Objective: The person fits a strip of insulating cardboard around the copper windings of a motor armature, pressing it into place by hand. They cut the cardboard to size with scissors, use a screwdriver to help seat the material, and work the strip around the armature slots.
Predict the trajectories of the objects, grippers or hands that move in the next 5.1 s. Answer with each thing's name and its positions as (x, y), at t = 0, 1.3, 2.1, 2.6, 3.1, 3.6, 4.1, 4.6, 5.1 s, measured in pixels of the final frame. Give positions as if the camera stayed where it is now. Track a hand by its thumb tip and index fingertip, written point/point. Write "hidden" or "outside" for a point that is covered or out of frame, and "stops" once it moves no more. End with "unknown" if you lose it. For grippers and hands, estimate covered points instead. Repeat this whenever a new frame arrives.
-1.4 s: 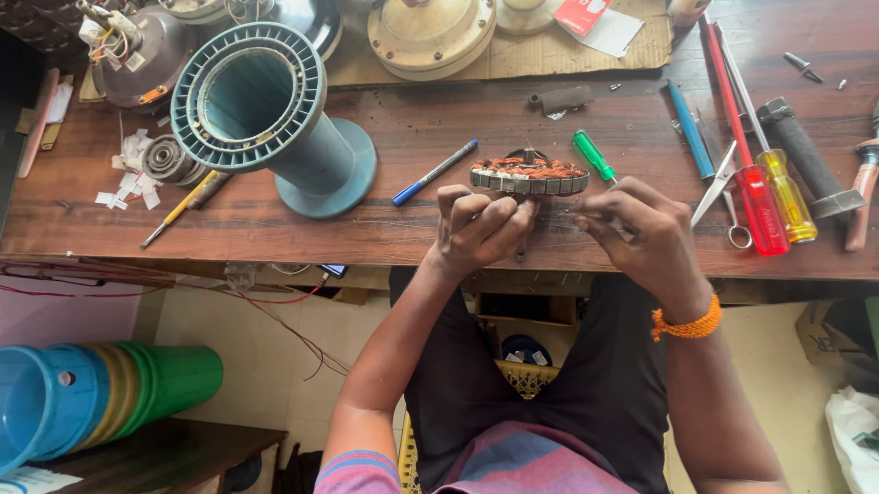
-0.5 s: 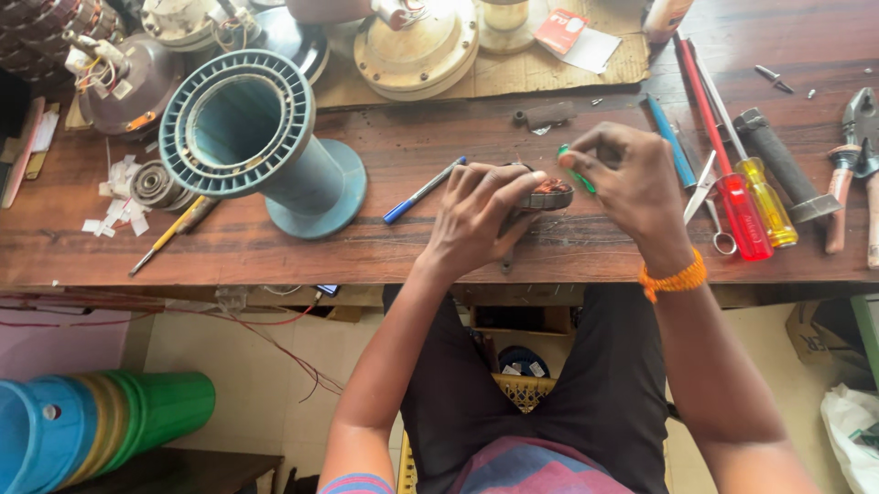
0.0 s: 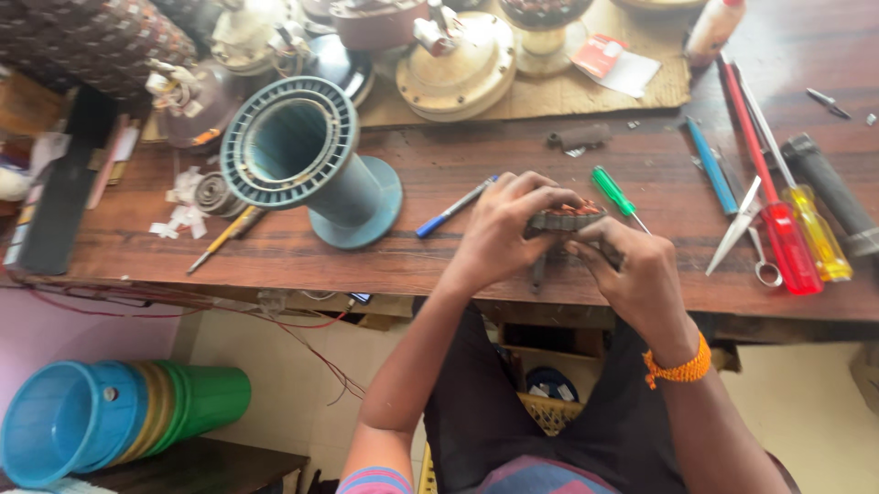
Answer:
motor armature with copper windings: (558, 218) (540, 213) (559, 216) (561, 217) (553, 211) (542, 211) (559, 218) (561, 216) (558, 211)
left hand: (561, 236)/(572, 197) (542, 242)/(540, 240) (560, 241)/(565, 172) (554, 241)/(587, 198) (550, 246)/(543, 241) (551, 231)/(533, 235) (561, 239)/(543, 208) (551, 238)/(560, 204) (549, 246)/(561, 248)
right hand: (572, 244)/(582, 235) (563, 211)/(570, 205) (592, 197)/(593, 193) (561, 246)/(567, 241) (575, 262)/(582, 251) (552, 189)/(555, 181) (588, 230)/(594, 219) (559, 252)/(564, 244) (569, 264)/(575, 260)

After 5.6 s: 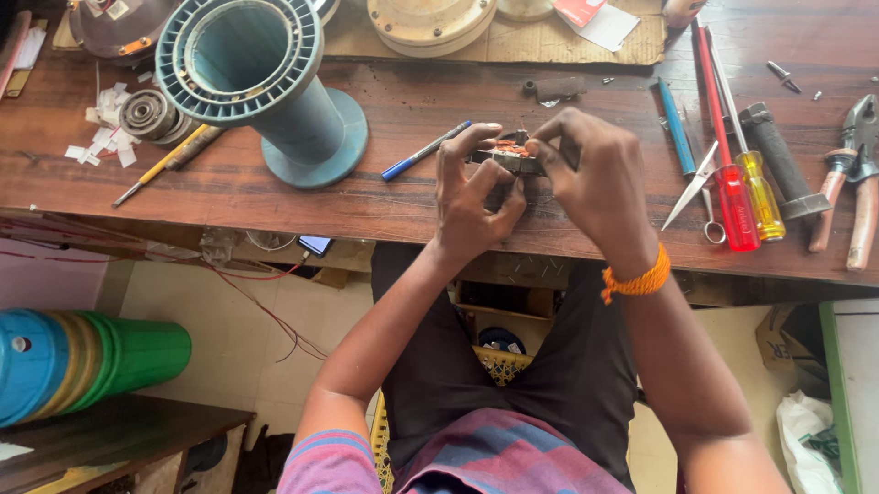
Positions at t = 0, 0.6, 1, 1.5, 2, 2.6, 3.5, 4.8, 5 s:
motor armature with copper windings: (514, 156) (532, 162) (538, 163) (534, 159) (521, 160) (523, 160) (534, 163) (522, 158) (535, 161)
left hand: (519, 184)/(506, 181) (530, 187)/(523, 143) (528, 186)/(529, 156) (514, 201)/(535, 199) (522, 186)/(504, 188) (520, 182)/(506, 184) (526, 184)/(536, 144) (520, 184)/(520, 168) (531, 183)/(526, 152)
right hand: (532, 145)/(541, 140) (564, 138)/(571, 133) (536, 197)/(543, 189) (529, 222)/(536, 214) (541, 164)/(554, 161) (534, 140)/(533, 134) (542, 192)/(549, 181) (526, 126)/(527, 123) (544, 129)/(545, 123)

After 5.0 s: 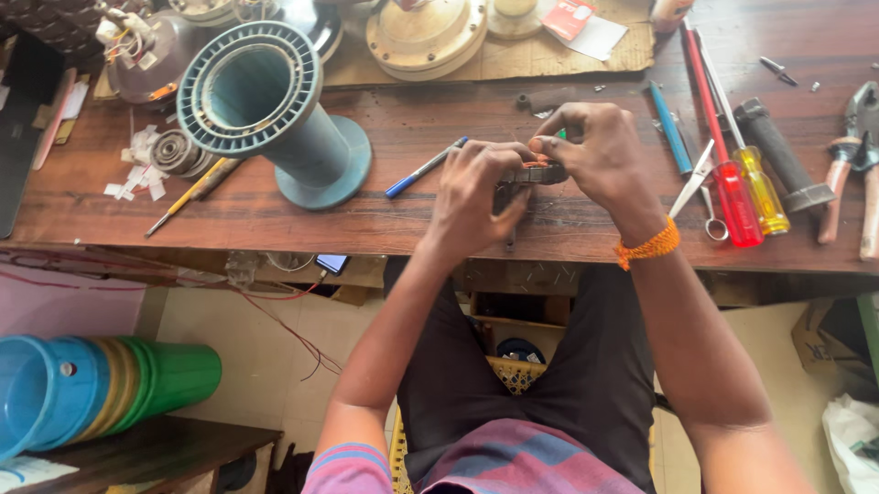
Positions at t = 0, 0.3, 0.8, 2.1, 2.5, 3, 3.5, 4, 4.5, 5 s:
motor armature with copper windings: (530, 170) (520, 171) (532, 170) (525, 170) (528, 174) (527, 172) (532, 169) (527, 169) (506, 169) (530, 172)
left hand: (527, 191)/(518, 162) (525, 194)/(526, 158) (520, 197)/(530, 172) (518, 191)/(505, 195) (529, 196)/(529, 139) (530, 192)/(525, 165) (525, 190)/(534, 169) (516, 199)/(520, 195) (521, 200)/(505, 198) (534, 198)/(533, 181)
right hand: (537, 139)/(538, 133) (551, 175)/(556, 166) (525, 208)/(529, 200) (544, 142)/(545, 134) (564, 178)/(566, 177) (546, 199)/(547, 186) (536, 210)/(530, 189) (539, 222)/(540, 207) (524, 152)/(521, 142) (561, 151)/(560, 150)

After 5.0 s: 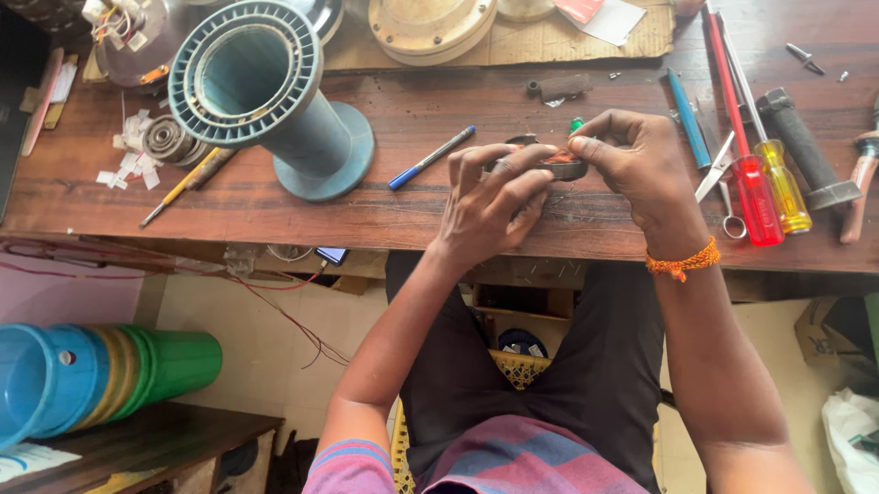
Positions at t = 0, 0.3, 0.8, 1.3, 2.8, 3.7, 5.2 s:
motor armature with copper windings: (541, 165) (540, 167) (537, 166) (538, 167) (518, 161) (541, 166) (536, 162)
left hand: (544, 193)/(544, 175) (548, 189)/(553, 123) (549, 190)/(561, 166) (545, 188)/(554, 101) (534, 186)/(518, 189) (542, 188)/(536, 155) (534, 199)/(537, 196)
right hand: (574, 143)/(572, 142) (586, 167)/(587, 165) (562, 193)/(563, 180) (586, 181)/(579, 168) (533, 140)/(540, 135) (563, 186)/(570, 180) (559, 219)/(560, 220)

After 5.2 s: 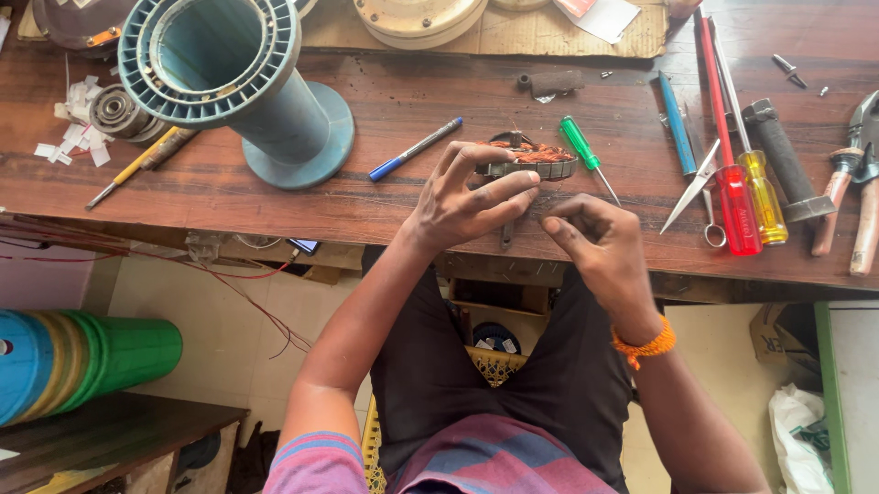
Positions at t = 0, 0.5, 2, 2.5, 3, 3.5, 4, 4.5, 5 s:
motor armature with copper windings: (525, 161) (512, 161) (529, 163) (516, 160) (506, 159) (532, 158) (529, 166) (531, 165) (519, 161)
left hand: (520, 198)/(524, 195) (519, 188)/(508, 191) (522, 202)/(540, 198) (532, 206)/(531, 205) (523, 190)/(512, 189) (539, 187)/(548, 160) (536, 189)/(567, 140) (528, 201)/(540, 197) (523, 188)/(508, 191)
right hand: (545, 220)/(545, 221) (525, 150)/(530, 143) (546, 214)/(553, 216) (555, 240)/(555, 226) (526, 144)/(536, 139) (553, 131)/(554, 122) (556, 175)/(566, 168) (543, 208)/(550, 212) (551, 162)/(561, 161)

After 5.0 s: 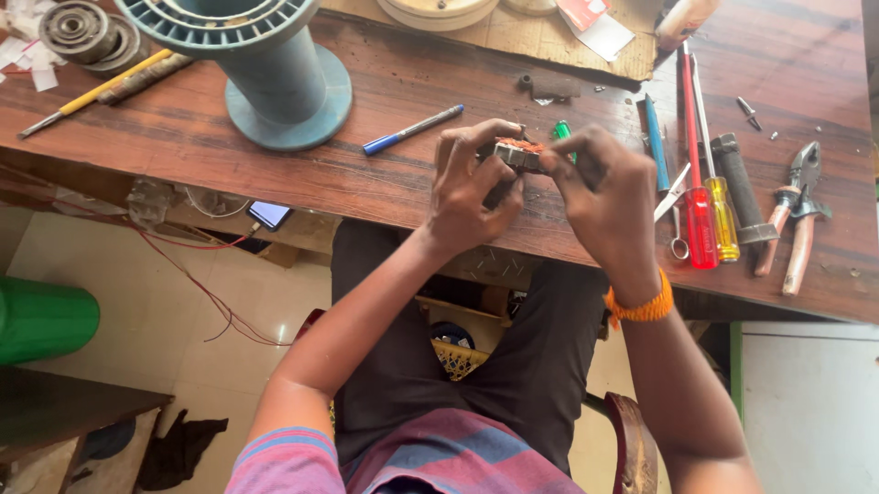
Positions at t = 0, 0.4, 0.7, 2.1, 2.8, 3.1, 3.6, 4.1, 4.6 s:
left hand: (519, 181)/(505, 182) (519, 178)/(516, 164) (530, 195)/(550, 158) (527, 179)/(550, 127) (518, 186)/(504, 187) (513, 185)/(499, 184) (527, 184)/(526, 144) (524, 183)/(538, 153) (507, 180)/(492, 180)
right hand: (550, 159)/(559, 159) (530, 123)/(535, 119) (555, 137)/(559, 132) (537, 189)/(540, 188) (545, 210)/(552, 203) (540, 138)/(545, 129) (563, 137)/(567, 129) (537, 200)/(543, 192) (553, 195)/(559, 189)

